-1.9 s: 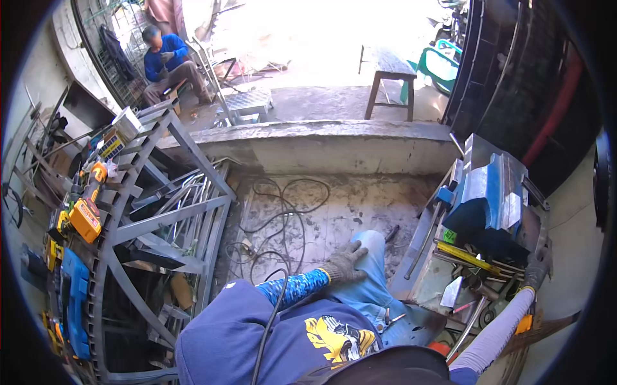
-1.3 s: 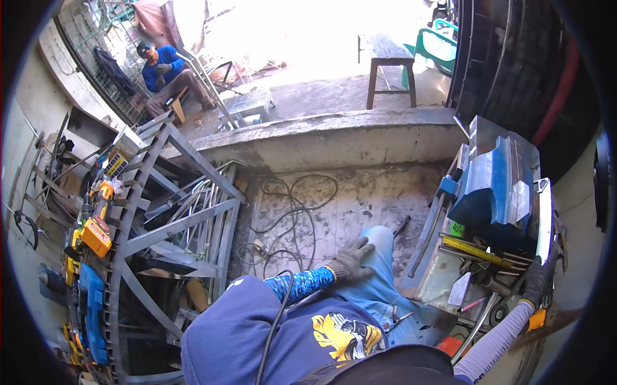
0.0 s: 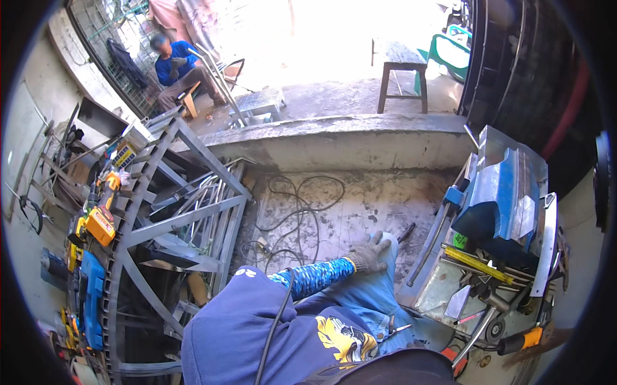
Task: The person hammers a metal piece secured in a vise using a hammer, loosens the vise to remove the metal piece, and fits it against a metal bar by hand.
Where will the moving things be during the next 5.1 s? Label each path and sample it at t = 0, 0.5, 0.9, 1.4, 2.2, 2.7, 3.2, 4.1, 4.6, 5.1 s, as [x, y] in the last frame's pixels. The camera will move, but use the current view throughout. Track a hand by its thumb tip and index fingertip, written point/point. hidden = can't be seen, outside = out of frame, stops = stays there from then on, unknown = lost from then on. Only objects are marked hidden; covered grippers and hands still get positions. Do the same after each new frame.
steel T-shaped hammer: [482, 325] [482, 325] [476, 328] [468, 332] [454, 321] [463, 333] [497, 350] [507, 292] [533, 293] [537, 299]
left hand: [383, 266]/[388, 240] [382, 273]/[387, 251] [355, 308]/[351, 298] [339, 265]/[335, 262] [359, 336]/[353, 323] [383, 323]/[372, 311] [410, 318]/[398, 309] [346, 274]/[339, 274] [361, 279]/[356, 280] [359, 270]/[352, 270]
right hand: [415, 324]/[415, 323] [389, 335]/[389, 334] [394, 362]/[393, 366] [426, 367]/[423, 369] [438, 343]/[447, 345] [458, 352]/[457, 357] [497, 375]/[501, 375] [506, 302]/[505, 294] [533, 291]/[533, 289] [536, 295]/[538, 297]

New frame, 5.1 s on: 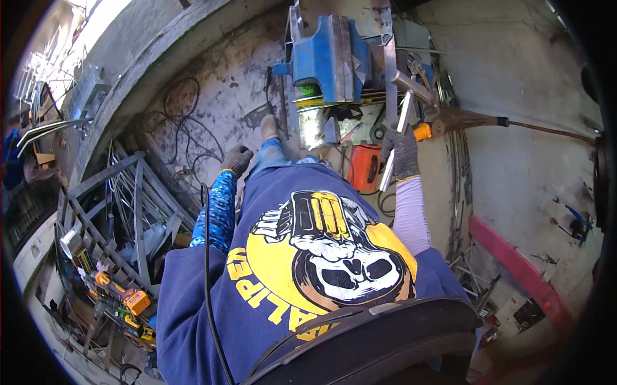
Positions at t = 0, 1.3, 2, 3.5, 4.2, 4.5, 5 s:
steel T-shaped hammer: [403, 117] [410, 117] [375, 113] [402, 108] [371, 108] [393, 109] [385, 117]
right hand: [388, 129]/[392, 129] [393, 133]/[397, 130] [370, 137]/[375, 130] [378, 124]/[384, 118] [358, 133]/[372, 113] [372, 130]/[384, 123] [363, 138]/[376, 129]

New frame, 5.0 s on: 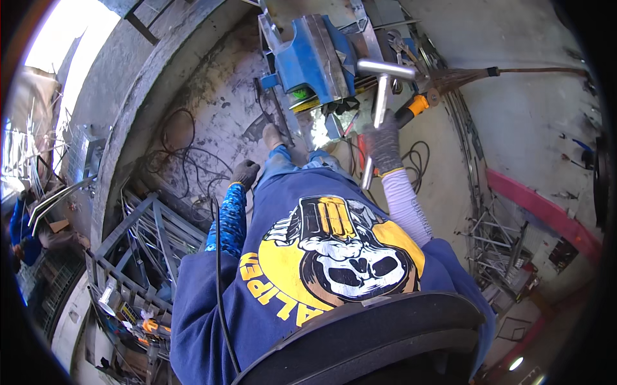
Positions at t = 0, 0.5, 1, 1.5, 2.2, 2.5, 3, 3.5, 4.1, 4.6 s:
steel T-shaped hammer: [381, 101] [361, 99] [372, 93] [362, 95] [390, 80] [363, 92] [387, 83] [374, 89] [362, 89] [371, 75]
left hand: [258, 165]/[256, 166] [257, 164]/[255, 165] [252, 167]/[250, 167] [253, 161]/[252, 162] [254, 158]/[253, 159] [255, 155]/[254, 155] [252, 161]/[251, 163] [254, 153]/[253, 153] [252, 159]/[252, 160] [254, 161]/[253, 163]
right hand: [366, 127]/[376, 115] [355, 127]/[369, 105] [364, 119]/[375, 107] [359, 116]/[373, 102] [373, 110]/[388, 96] [359, 120]/[371, 107] [366, 110]/[376, 100] [357, 115]/[366, 110] [354, 121]/[363, 108] [362, 108]/[370, 100]

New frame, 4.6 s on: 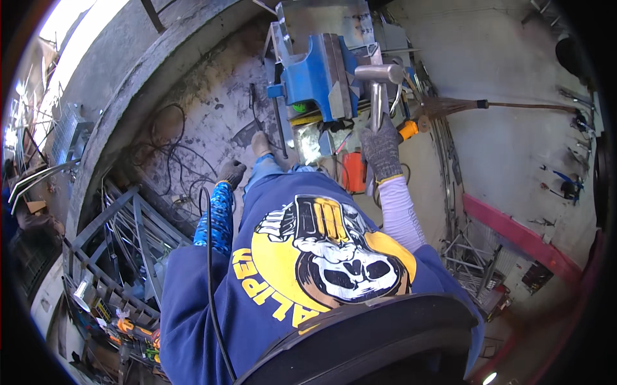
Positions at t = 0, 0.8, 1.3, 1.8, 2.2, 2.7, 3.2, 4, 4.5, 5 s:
steel T-shaped hammer: [377, 100] [363, 99] [368, 111] [372, 114] [364, 122] [370, 131] [360, 135] [369, 103] [351, 115] [348, 115]
right hand: [363, 130]/[372, 123] [353, 127]/[359, 119] [356, 145]/[365, 132] [357, 142]/[365, 132] [353, 151]/[361, 143] [359, 155]/[367, 150] [350, 157]/[359, 153] [361, 133]/[369, 121] [355, 140]/[361, 128] [349, 140]/[355, 129]

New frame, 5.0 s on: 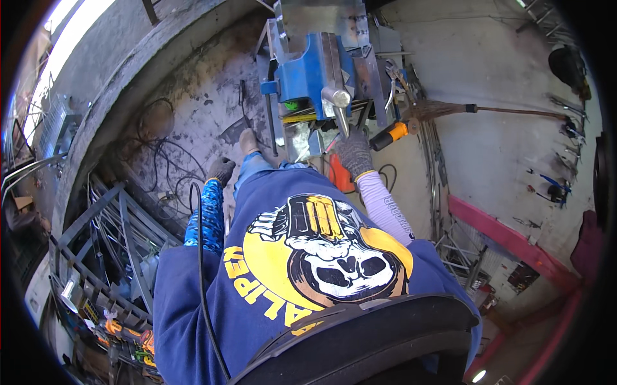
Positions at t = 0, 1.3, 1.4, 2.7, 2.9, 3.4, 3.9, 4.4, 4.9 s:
steel T-shaped hammer: [340, 115] [345, 113] [347, 118] [343, 123] [339, 118] [369, 112] [369, 123] [386, 90] [378, 87]
left hand: [233, 162]/[231, 164] [235, 156]/[234, 158] [235, 156]/[234, 158] [232, 156]/[231, 156] [231, 156]/[230, 156] [226, 155]/[226, 157] [315, 96]/[310, 83] [305, 99]/[292, 90] [295, 98]/[287, 94]
right hand: [341, 139]/[347, 129] [344, 148]/[351, 139] [345, 149]/[352, 139] [344, 150]/[350, 138] [341, 147]/[346, 134] [363, 140]/[369, 131] [370, 147]/[371, 141] [376, 101]/[378, 101] [360, 102]/[361, 99]

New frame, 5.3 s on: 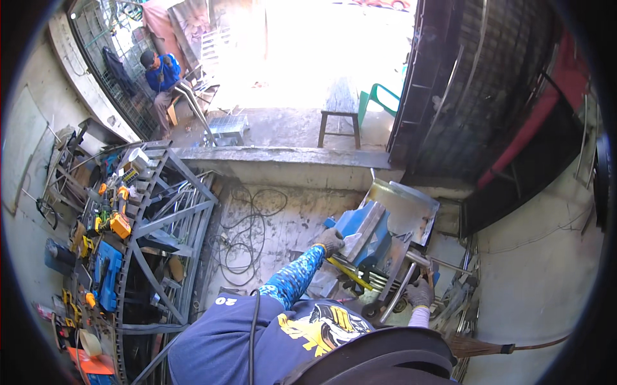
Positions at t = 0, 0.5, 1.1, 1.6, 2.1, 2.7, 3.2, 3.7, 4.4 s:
steel T-shaped hammer: [405, 283] [412, 271] stops
left hand: [343, 243]/[339, 239] [344, 246]/[338, 241] [342, 254]/[339, 247] [291, 264]/[286, 263] [278, 297]/[281, 296] [272, 312]/[269, 310] [270, 306]/[271, 305] [271, 305]/[270, 304] [282, 290]/[279, 292]
right hand: [407, 288]/[414, 286] [359, 258]/[363, 248] [341, 260]/[349, 238] [342, 253]/[348, 237] [341, 246]/[346, 233] [335, 246]/[342, 236] [331, 248]/[333, 244] stops

